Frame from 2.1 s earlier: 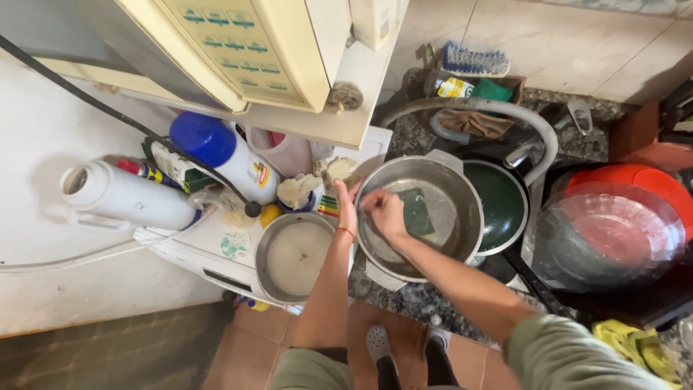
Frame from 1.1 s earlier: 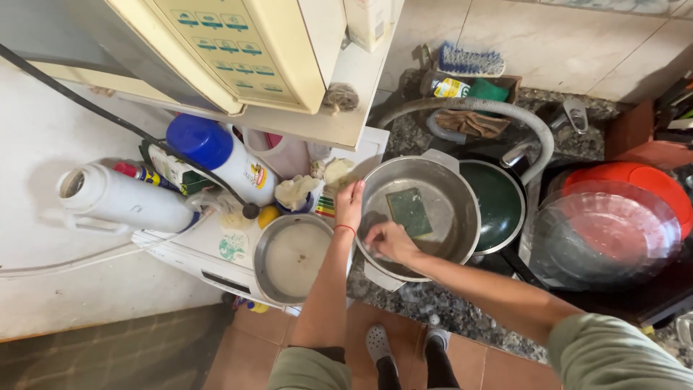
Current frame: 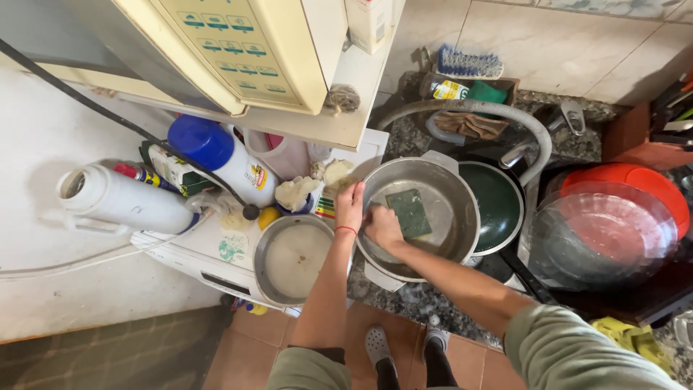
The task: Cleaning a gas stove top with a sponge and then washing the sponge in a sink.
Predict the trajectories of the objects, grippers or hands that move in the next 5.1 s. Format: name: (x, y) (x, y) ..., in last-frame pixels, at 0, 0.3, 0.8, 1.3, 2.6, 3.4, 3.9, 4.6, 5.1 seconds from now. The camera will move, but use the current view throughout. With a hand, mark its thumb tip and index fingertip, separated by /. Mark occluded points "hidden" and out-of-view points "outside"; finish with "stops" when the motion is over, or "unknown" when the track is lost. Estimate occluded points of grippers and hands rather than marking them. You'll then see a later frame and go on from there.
large aluminum pot with two handles: (418, 219) (417, 219) (416, 217) (418, 221) (429, 232) (414, 226) (412, 225) (412, 225) (412, 230)
gray steel wool scourer: (367, 219) (366, 221) (366, 213) (387, 175) hidden (442, 185) (418, 196) (409, 212) (408, 170)
left hand: (361, 183)/(361, 183) (361, 183)/(361, 183) (359, 183)/(361, 184) (357, 190)/(357, 186) (371, 202)/(353, 183) (362, 218)/(342, 197) (402, 203)/(402, 196) (408, 214)/(408, 202) (349, 209)/(335, 197)
right hand: (367, 220)/(366, 218) (366, 223)/(366, 221) (365, 217)/(366, 216) (388, 171)/(389, 166) (414, 180)/(412, 168) (434, 183)/(447, 180) (421, 202)/(425, 189) (416, 209)/(416, 204) (407, 177)/(413, 158)

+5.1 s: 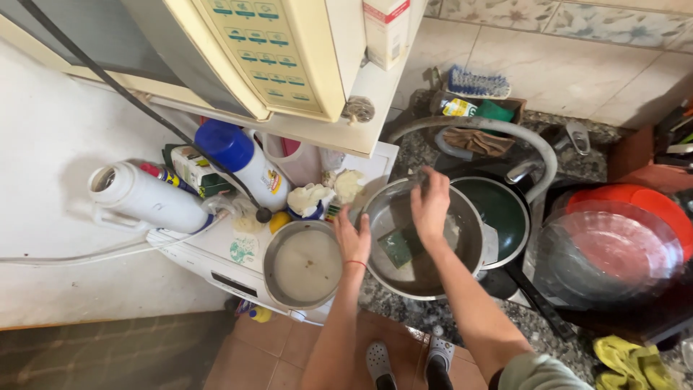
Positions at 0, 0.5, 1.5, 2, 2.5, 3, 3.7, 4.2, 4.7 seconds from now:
gray steel wool scourer: (420, 179) (360, 211) (381, 234) (375, 236) (358, 220) (369, 194) (397, 217) (393, 202) (373, 234)
left hand: (360, 215)/(348, 203) (350, 211)/(354, 205) (344, 194)/(369, 200) (341, 198)/(366, 203) (328, 203)/(364, 203) (327, 202)/(359, 195) (348, 192)/(367, 197) (354, 196)/(363, 202) (365, 197)/(361, 202)
right hand: (419, 186)/(426, 167) (365, 216)/(361, 208) (370, 235)/(373, 230) (369, 235)/(370, 230) (363, 230)/(359, 220) (370, 199)/(368, 195) (391, 217)/(391, 209) (381, 201)/(382, 200) (373, 223)/(372, 225)

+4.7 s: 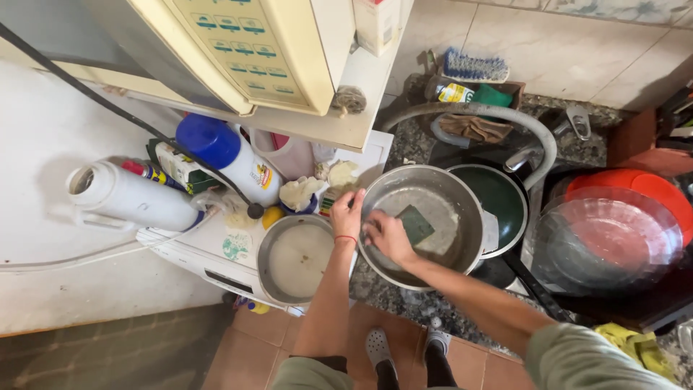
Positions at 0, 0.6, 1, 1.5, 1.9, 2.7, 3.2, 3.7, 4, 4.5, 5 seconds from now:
gray steel wool scourer: (370, 227) (370, 221) (371, 221) (370, 222) (366, 230) (394, 180) (373, 184) (452, 177) (447, 209) (380, 207) (437, 185)
left hand: (362, 190)/(357, 195) (363, 190)/(358, 196) (360, 190)/(357, 196) (358, 190)/(356, 196) (349, 189)/(355, 192) (351, 196)/(358, 197) (367, 227)/(355, 203) (369, 242)/(352, 222) (367, 225)/(356, 199) (368, 207)/(370, 197) (368, 213)/(369, 197)
right hand: (370, 216)/(369, 218) (367, 228)/(367, 229) (369, 220)/(371, 222) (375, 211)/(376, 212) (365, 221)/(366, 218) (393, 181)/(402, 175) (383, 198)/(369, 183) (458, 189)/(458, 179) (441, 212)/(450, 206) (387, 201)/(391, 200) (438, 181)/(435, 188)

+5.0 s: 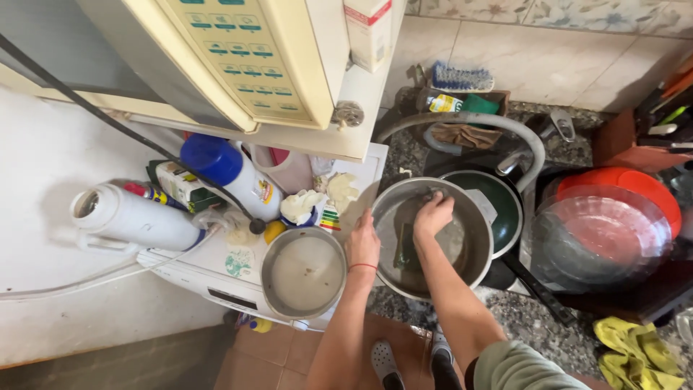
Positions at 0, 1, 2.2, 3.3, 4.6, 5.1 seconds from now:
gray steel wool scourer: (435, 195) (383, 228) (378, 214) (385, 210) (401, 198) (384, 217)
right hand: (437, 190)/(433, 197) (379, 237)/(379, 231) (383, 216)/(386, 214) (383, 213)/(391, 208) (395, 195)/(405, 192) (382, 214)/(383, 209)

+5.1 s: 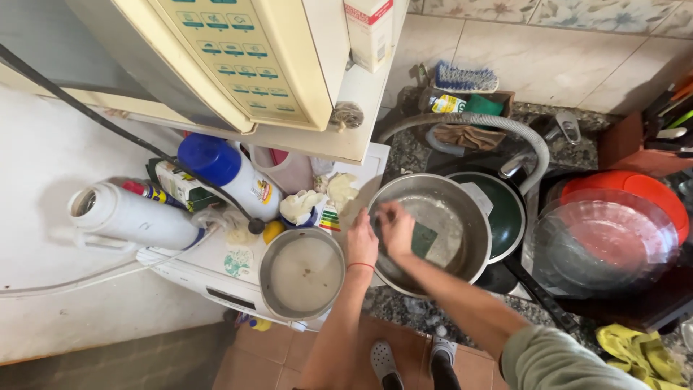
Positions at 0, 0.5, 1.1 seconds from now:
right hand: (382, 212)/(383, 207) (393, 198)/(398, 199) (391, 213)/(395, 209)

